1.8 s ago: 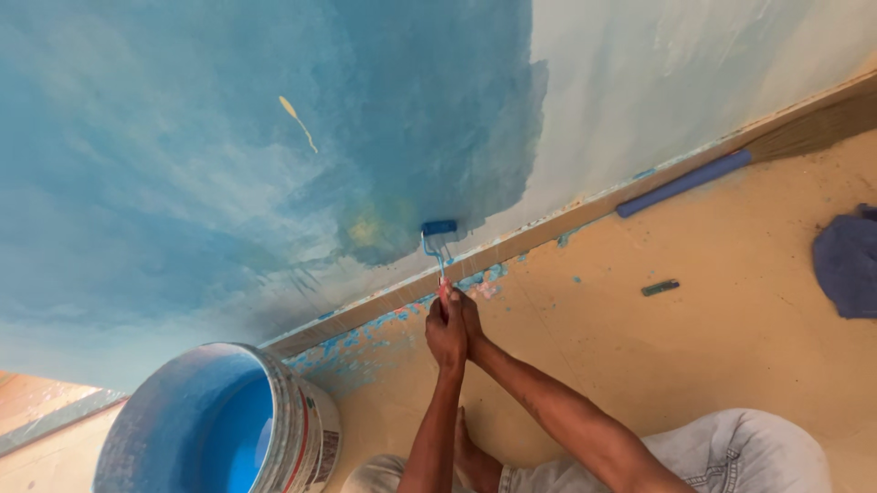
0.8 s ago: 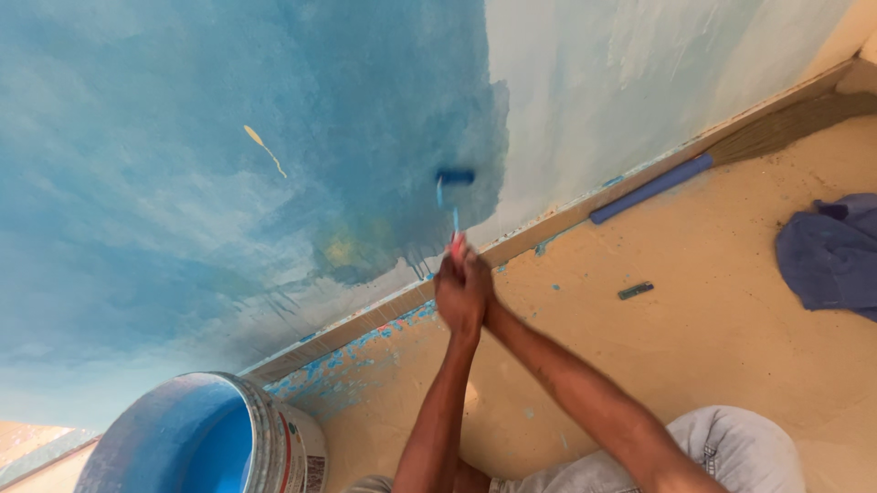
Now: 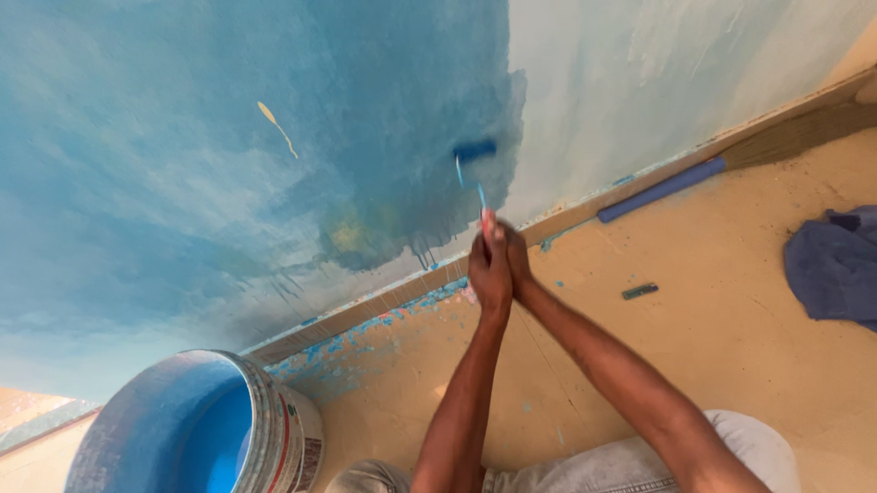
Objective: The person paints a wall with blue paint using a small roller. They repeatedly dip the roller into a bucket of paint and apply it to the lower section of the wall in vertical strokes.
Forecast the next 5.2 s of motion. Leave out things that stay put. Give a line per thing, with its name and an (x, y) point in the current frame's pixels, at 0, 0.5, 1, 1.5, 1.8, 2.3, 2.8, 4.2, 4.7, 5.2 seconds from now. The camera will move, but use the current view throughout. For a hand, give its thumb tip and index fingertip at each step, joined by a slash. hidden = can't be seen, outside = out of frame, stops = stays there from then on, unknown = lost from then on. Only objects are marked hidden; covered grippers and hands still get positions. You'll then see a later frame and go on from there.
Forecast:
small blue paint roller with red handle: (478, 185) (475, 248) (458, 277) (294, 424) outside outside outside outside outside outside
small thin pale stick: hidden hidden hidden hidden hidden hidden (521, 401) (590, 386) (606, 369) (630, 349)
left hand: (497, 232)/(489, 224) (489, 275)/(492, 275) (470, 329)/(481, 314) (365, 492)/(353, 465) outside outside outside outside outside outside
right hand: (486, 217)/(477, 229) (482, 259)/(476, 278) (475, 314)/(468, 312) (344, 487)/(324, 461) outside outside (508, 416)/(506, 380) (575, 390)/(576, 363) (592, 372)/(595, 347) (615, 351)/(620, 328)

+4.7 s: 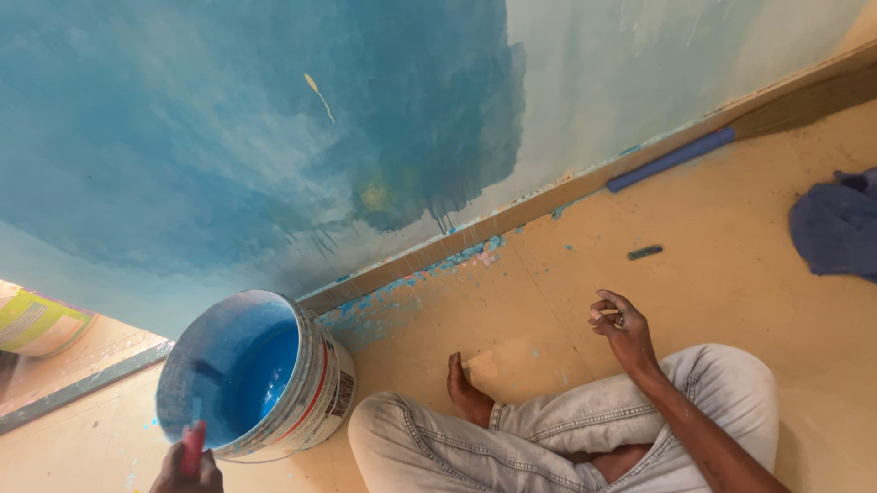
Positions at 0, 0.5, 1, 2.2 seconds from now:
small blue paint roller with red handle: (197, 405) (188, 409) (169, 391) hidden
small thin pale stick: (608, 312) (631, 296) (633, 291) hidden
left hand: (206, 443)/(196, 431) (194, 432)/(176, 433) (206, 390)/(187, 393) outside
right hand: (596, 314)/(599, 294) (617, 298)/(623, 280) (620, 290)/(624, 273) (616, 304)/(614, 292)

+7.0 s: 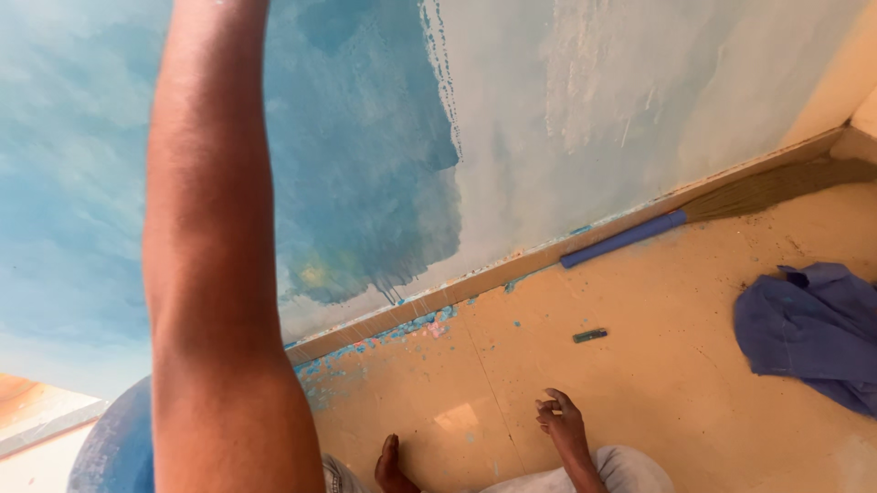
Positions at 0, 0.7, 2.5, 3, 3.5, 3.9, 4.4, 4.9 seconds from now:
small blue paint roller with red handle: hidden hidden hidden hidden hidden (129, 62) (309, 159) hidden
right hand: (534, 397)/(543, 385) (529, 398)/(536, 384) (522, 400)/(527, 384) (519, 400)/(523, 383) stops

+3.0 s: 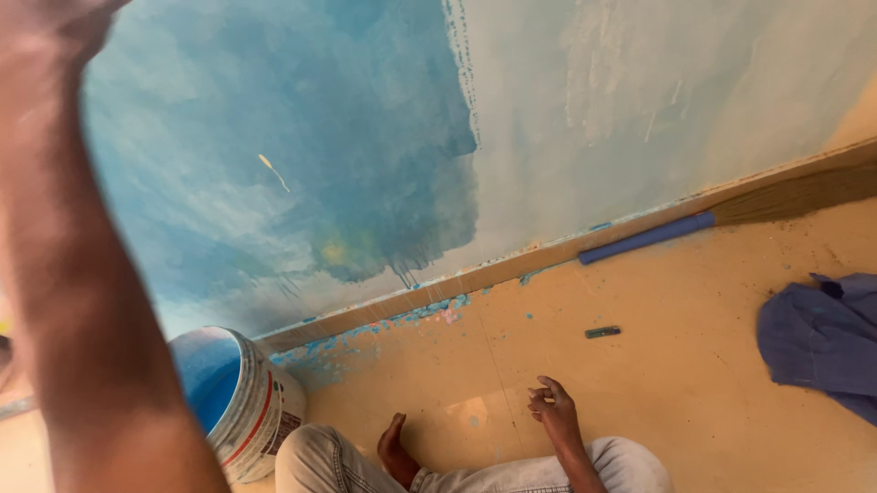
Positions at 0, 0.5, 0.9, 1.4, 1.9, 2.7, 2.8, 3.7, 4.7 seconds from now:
small blue paint roller with red handle: hidden hidden (182, 39) (338, 139) hidden hidden hidden (312, 60) (285, 83)

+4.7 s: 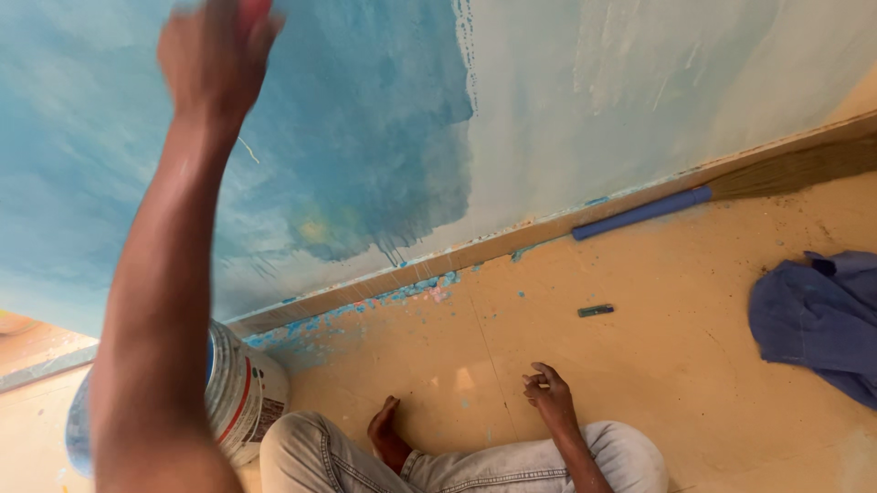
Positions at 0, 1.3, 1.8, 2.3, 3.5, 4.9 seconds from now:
small blue paint roller with red handle: (252, 8) (410, 36) (315, 52) (366, 13) (395, 158) (414, 83)
left hand: (273, 26)/(238, 25) (442, 93)/(412, 94) (318, 116)/(285, 115) (381, 26)/(350, 20) (413, 200)/(398, 206) (434, 138)/(416, 149)

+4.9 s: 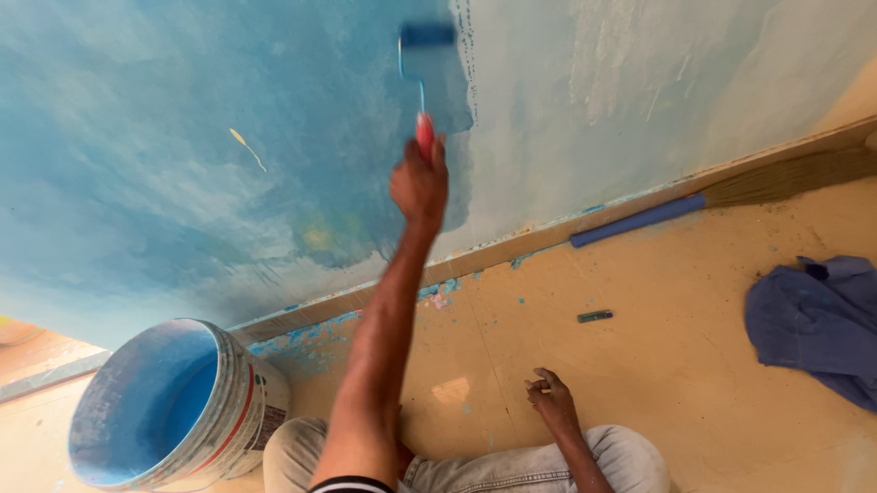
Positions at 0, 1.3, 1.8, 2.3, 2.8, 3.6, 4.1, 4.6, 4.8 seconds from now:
small blue paint roller with red handle: (421, 88) (383, 41) (384, 164) (382, 130) (252, 246) (197, 423) (130, 410) (110, 421) (114, 426)
small thin pale stick: hidden hidden hidden hidden hidden (542, 406) (518, 404) (505, 400) (502, 396)
left hand: (439, 140)/(422, 151) (406, 97)/(390, 115) (407, 197)/(397, 206) (413, 170)/(404, 186) (261, 299)/(236, 295) (210, 429)/(193, 422) (107, 440)/(92, 446) (125, 453)/(109, 457) (140, 438)/(126, 437)
right hand: (523, 380)/(532, 366) (523, 379)/(532, 365) (520, 378)/(530, 364) (519, 378)/(528, 363) (510, 377)/(512, 356) (527, 412)/(534, 385) (504, 409)/(512, 385) (491, 407)/(498, 382) (488, 403)/(495, 378)

